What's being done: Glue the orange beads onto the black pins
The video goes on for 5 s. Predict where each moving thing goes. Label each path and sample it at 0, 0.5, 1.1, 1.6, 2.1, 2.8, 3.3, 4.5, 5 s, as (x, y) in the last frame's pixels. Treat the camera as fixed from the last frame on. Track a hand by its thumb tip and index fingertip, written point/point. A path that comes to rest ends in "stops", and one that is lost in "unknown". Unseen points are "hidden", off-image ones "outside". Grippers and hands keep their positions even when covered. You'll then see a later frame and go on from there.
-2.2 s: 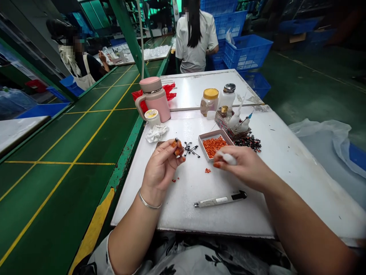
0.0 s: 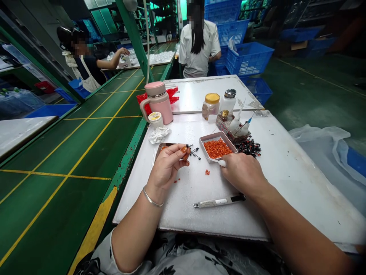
white plastic glue bottle: (222, 163) (225, 161) (230, 159) (238, 155) (235, 158) (233, 160) (232, 160) (212, 190) (209, 191)
small black pin: (187, 147) (189, 147) (199, 155) (209, 163) (211, 166) (210, 165) (210, 165) (181, 143) (181, 143)
left hand: (189, 151)/(190, 150) (190, 152)/(191, 150) (201, 156)/(201, 160) (212, 164)/(213, 170) (213, 168)/(214, 172) (211, 167)/(212, 171) (209, 166)/(211, 171) (182, 146)/(183, 146) (183, 146)/(184, 147)
right hand: (227, 165)/(226, 168) (229, 164)/(228, 166) (218, 164)/(222, 170) (216, 161)/(218, 166) (215, 164)/(216, 168) (214, 163)/(216, 169) (213, 162)/(216, 169) (216, 190)/(207, 193) (213, 190)/(208, 190)

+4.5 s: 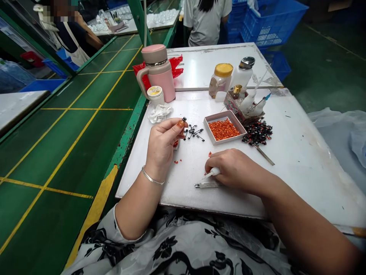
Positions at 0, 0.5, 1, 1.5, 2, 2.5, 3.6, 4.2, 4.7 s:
white plastic glue bottle: (214, 172) (211, 173) (237, 150) (242, 145) (238, 147) (235, 149) (238, 142) (239, 139) (236, 142)
small black pin: (184, 120) (185, 119) (206, 136) (215, 150) (214, 151) (213, 152) (215, 145) (215, 145) (213, 142)
tiny orange bead: hidden hidden (215, 154) (219, 149) (217, 150) (216, 151) (217, 144) (217, 144) (215, 141)
left hand: (186, 123)/(187, 123) (186, 123)/(187, 125) (206, 139)/(207, 142) (213, 151)/(216, 156) (209, 152)/(215, 156) (208, 152)/(214, 156) (214, 147)/(215, 153) (214, 146)/(215, 151) (212, 144)/(214, 149)
right hand: (218, 172)/(209, 174) (215, 172)/(209, 172) (216, 153)/(218, 159) (220, 148)/(222, 154) (219, 149)/(219, 155) (219, 149)/(218, 155) (219, 142)/(220, 149) (218, 142)/(220, 147) (216, 139)/(216, 143)

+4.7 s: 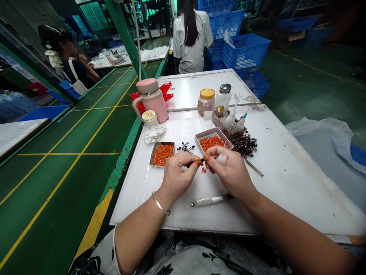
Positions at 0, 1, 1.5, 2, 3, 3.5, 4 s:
white plastic glue bottle: (222, 158) (225, 164) (224, 165) (224, 163) (226, 166) stops

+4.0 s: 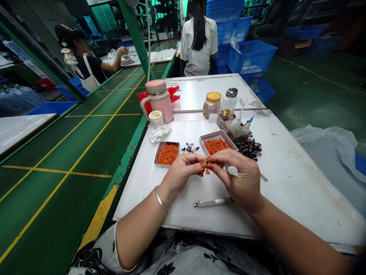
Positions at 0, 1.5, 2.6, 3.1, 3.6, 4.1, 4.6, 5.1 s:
left hand: (210, 166)/(210, 163) (209, 163)/(209, 165) (210, 164)/(210, 165) (210, 163)/(208, 163) (210, 163)/(208, 164) (210, 165)/(210, 165) (212, 166)/(213, 164) (204, 157)/(201, 154)
right hand: (208, 164)/(208, 162) (209, 163)/(211, 159) (212, 163)/(210, 163) (211, 162)/(211, 161) (211, 163)/(212, 165) (210, 163)/(210, 163) (209, 164)/(207, 163) (211, 158)/(211, 153)

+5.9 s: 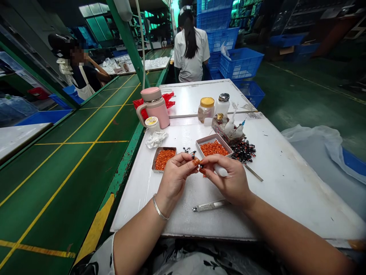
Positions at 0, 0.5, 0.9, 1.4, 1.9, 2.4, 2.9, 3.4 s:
white plastic glue bottle: (221, 171) (227, 168) (224, 164) (227, 162) (228, 163) (224, 165) (225, 165) (236, 159)
left hand: (199, 161)/(194, 160) (202, 162)/(198, 161) (203, 166)/(201, 161) (201, 165)/(201, 162) (197, 161)/(195, 158) (200, 162)/(198, 159) (197, 163)/(197, 159) (189, 156)/(186, 153)
right hand: (202, 169)/(201, 164) (203, 167)/(202, 157) (203, 163)/(203, 162) (207, 160)/(209, 160) (208, 161)/(206, 154) (205, 163)/(201, 157) (205, 161)/(200, 157) (216, 155)/(212, 146)

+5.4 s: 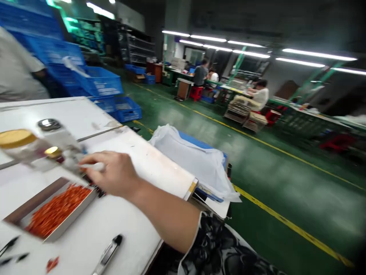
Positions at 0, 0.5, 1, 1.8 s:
white plastic glue bottle: (96, 167) (91, 176) (92, 177) (62, 214)
right hand: (84, 169)/(76, 163) (69, 181)/(58, 182) (69, 184)/(59, 185) (28, 231)/(9, 240)

